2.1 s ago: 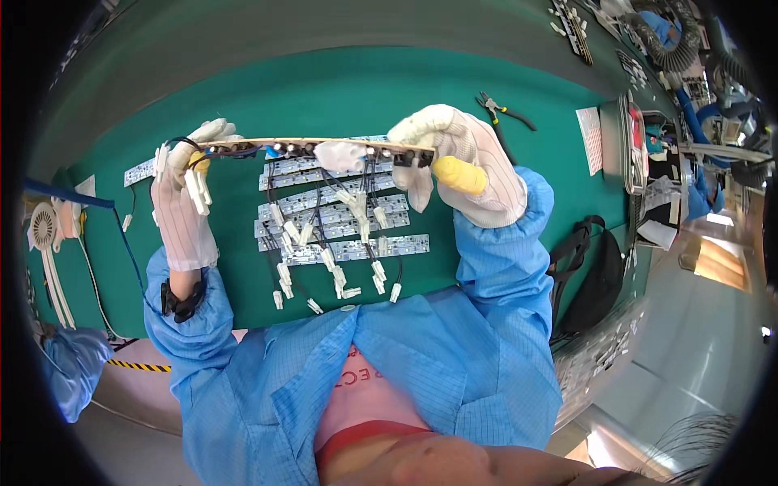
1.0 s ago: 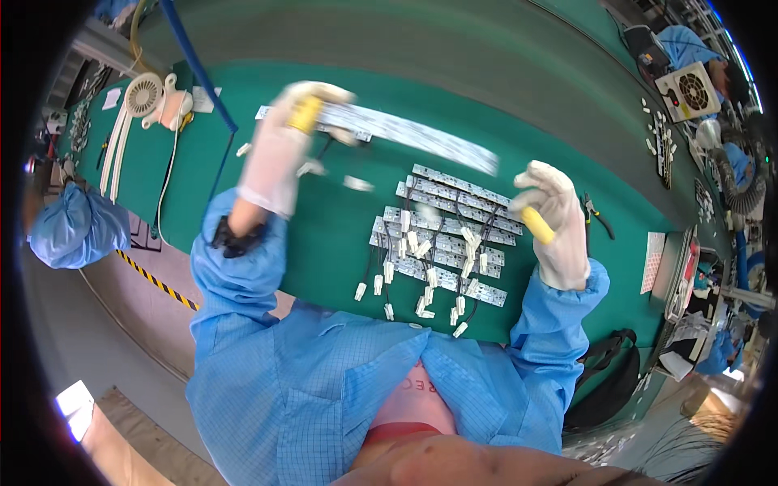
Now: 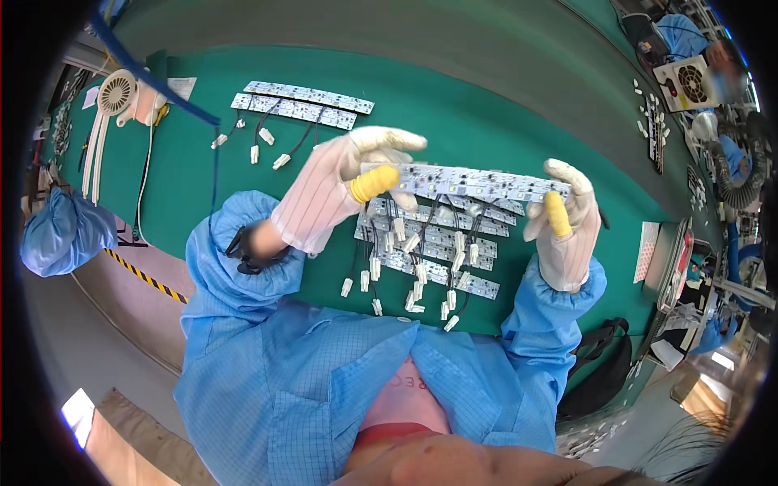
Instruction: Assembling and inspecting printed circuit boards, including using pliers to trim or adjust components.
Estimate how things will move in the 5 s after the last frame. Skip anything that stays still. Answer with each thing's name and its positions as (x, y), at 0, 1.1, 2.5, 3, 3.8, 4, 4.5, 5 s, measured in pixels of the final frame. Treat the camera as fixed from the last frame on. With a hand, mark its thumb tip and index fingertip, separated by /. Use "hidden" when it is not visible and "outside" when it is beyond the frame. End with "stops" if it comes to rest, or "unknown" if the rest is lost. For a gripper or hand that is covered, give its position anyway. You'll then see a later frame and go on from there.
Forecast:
long white LED circuit board with wires: (472, 183) (469, 180) (450, 179) (459, 174) (458, 168) (455, 168) (459, 172) (451, 177)
left hand: (402, 171)/(418, 155) (375, 169)/(384, 133) (347, 139)/(361, 110) (359, 135)/(361, 109) (371, 141)/(376, 108) (370, 148)/(376, 109) (367, 124)/(375, 98) (357, 121)/(362, 94)
right hand: (553, 190)/(546, 167) (578, 221)/(564, 188) (558, 225)/(551, 188) (569, 222)/(551, 185) (554, 216)/(547, 181) (557, 205)/(546, 176) (551, 228)/(540, 187) (549, 238)/(532, 187)

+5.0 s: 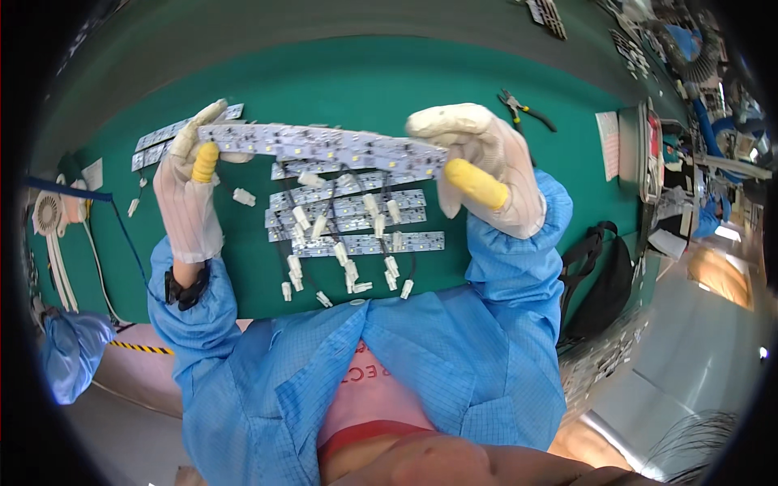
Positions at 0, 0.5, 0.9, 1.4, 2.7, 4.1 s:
long white LED circuit board with wires: (322, 145) (297, 141) (295, 135) (316, 144) (180, 114) (180, 114)
long white LED circuit board with wires: (343, 155) (343, 155) (343, 155) (343, 155) (358, 143) (337, 136)
left hand: (214, 135)/(216, 106) (200, 161)/(213, 118) (213, 170)/(239, 130) (211, 140)/(227, 118) (163, 108)/(156, 87) (226, 185)/(227, 125)
right hand: (449, 169)/(418, 116) (474, 138)/(432, 99) (458, 96)/(430, 84) (427, 157)/(426, 143) (424, 155)/(418, 129) (477, 136)/(464, 94)

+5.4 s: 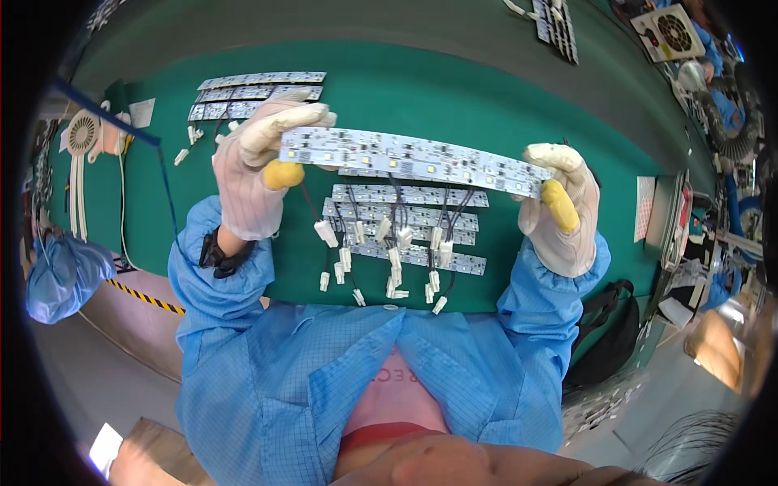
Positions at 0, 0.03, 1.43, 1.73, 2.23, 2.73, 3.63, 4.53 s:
long white LED circuit board with wires: (416, 157) (414, 156) (405, 160) (413, 154) (412, 146) (420, 139) (409, 145) (417, 136)
left hand: (314, 171)/(317, 110) (313, 165)/(314, 107) (291, 140)/(282, 91) (289, 127)/(294, 83) (301, 124)/(304, 87) (322, 155)/(327, 95) (307, 107)/(313, 75) (307, 164)/(330, 120)
right hand: (552, 193)/(535, 149) (545, 185)/(531, 151) (530, 207)/(529, 161) (530, 207)/(522, 159) (538, 191)/(522, 151) (536, 171)/(522, 140) (526, 206)/(505, 154) (527, 138)/(511, 122)

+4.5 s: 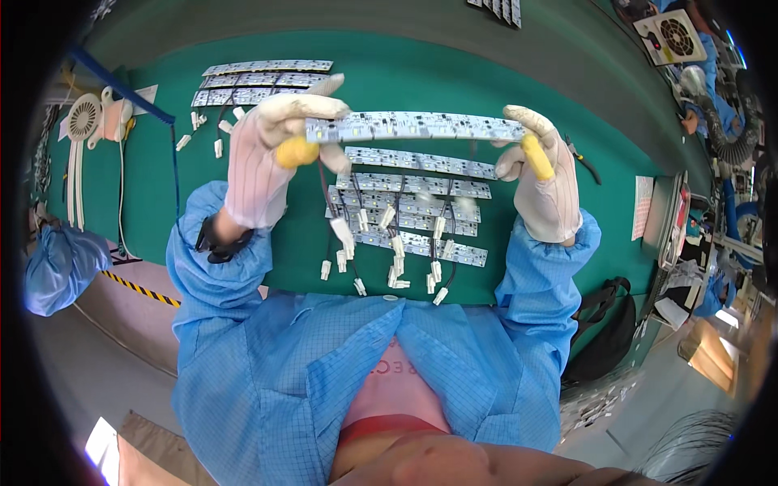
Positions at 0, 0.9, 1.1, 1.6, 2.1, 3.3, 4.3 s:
long white LED circuit board with wires: (418, 125) (414, 125) (411, 117) (273, 51) stops
bunch of wired LED circuit boards: (500, 9) (500, 9) (500, 9) (500, 9) outside (419, 171) (369, 199)
long white LED circuit board with wires: hidden hidden hidden hidden hidden (438, 105) (456, 110)
left hand: (311, 147)/(334, 106) (281, 91)/(315, 75) (300, 90)/(329, 72) (203, 51)/(206, 36) (374, 153)/(384, 144) (425, 179)/(428, 146) (397, 196)/(414, 131)
right hand: (528, 128)/(511, 113) (550, 173)/(505, 152) (513, 159)/(498, 137) (503, 164)/(478, 107) outside (497, 167)/(479, 99) (510, 124)/(516, 106)

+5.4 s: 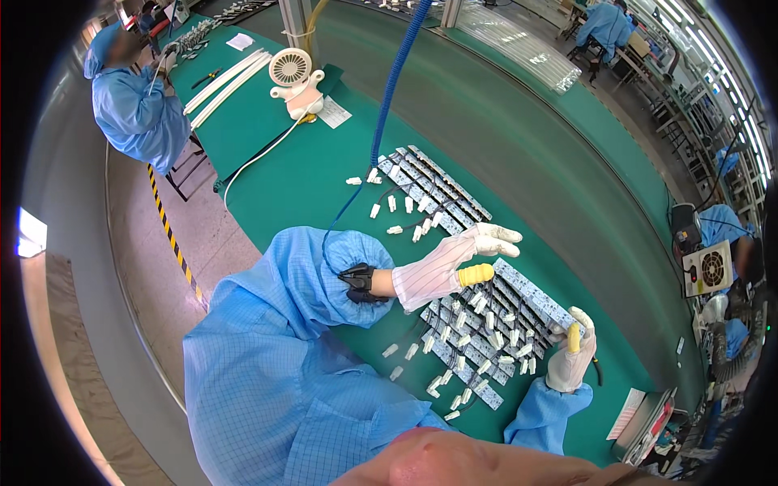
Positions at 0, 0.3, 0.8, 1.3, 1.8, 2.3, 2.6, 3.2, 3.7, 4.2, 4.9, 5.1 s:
long white LED circuit board with wires: (536, 298) (538, 295) (539, 294) (583, 305) (534, 304) (532, 304) (533, 304) (534, 307) (534, 307) (536, 306) (533, 317) (531, 317)
left hand: (491, 276)/(515, 252) (492, 276)/(515, 252) (491, 273)/(512, 248) (492, 265)/(512, 232) (494, 312)/(514, 265) (493, 299)/(508, 269) (493, 302)/(508, 271) (494, 304)/(510, 271) (494, 303)/(511, 271) (479, 297)/(495, 268) (480, 316)/(493, 273) (476, 315)/(497, 274)
right hand: (581, 322)/(571, 310) (592, 330)/(576, 312) (585, 327)/(580, 314) (597, 341)/(599, 321) (580, 334)/(574, 317) (583, 331)/(572, 317) (582, 334)/(571, 315) (582, 340)/(572, 314) (585, 332)/(574, 317) (587, 337)/(587, 314) (592, 353)/(588, 331) (592, 351)/(587, 330)

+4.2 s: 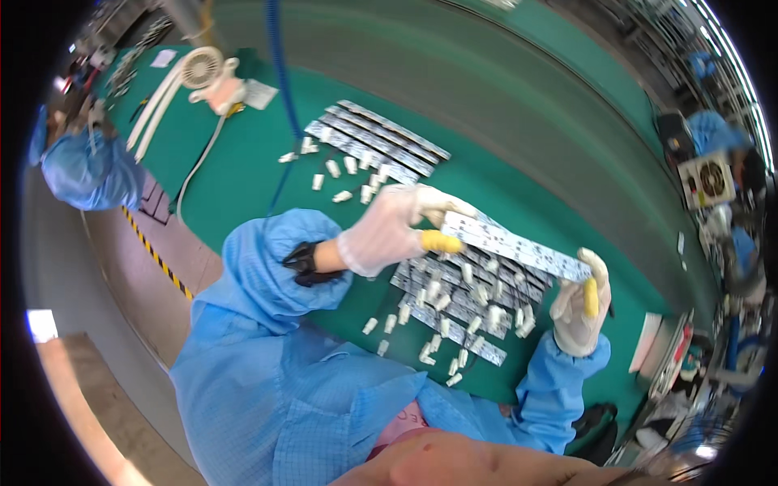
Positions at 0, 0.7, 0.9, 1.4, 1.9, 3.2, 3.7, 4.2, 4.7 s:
long white LED circuit board with wires: (520, 249) (517, 265) (515, 265) (514, 269) (516, 264) (513, 262) (512, 257) (513, 253) (512, 248)
left hand: (450, 251)/(462, 214) (450, 277)/(458, 222) (445, 277)/(463, 223) (453, 279)/(479, 226) (454, 278)/(483, 213) (448, 267)/(465, 218) (455, 266)/(467, 213) (452, 246)/(454, 225) (431, 215)/(451, 217)
right hand: (588, 275)/(584, 247) (596, 296)/(588, 269) (595, 293)/(586, 267) (593, 287)/(589, 266) (592, 284)/(589, 264) (585, 285)/(585, 266) (581, 285)/(584, 268) (583, 290)/(578, 264) (585, 282)/(580, 261)

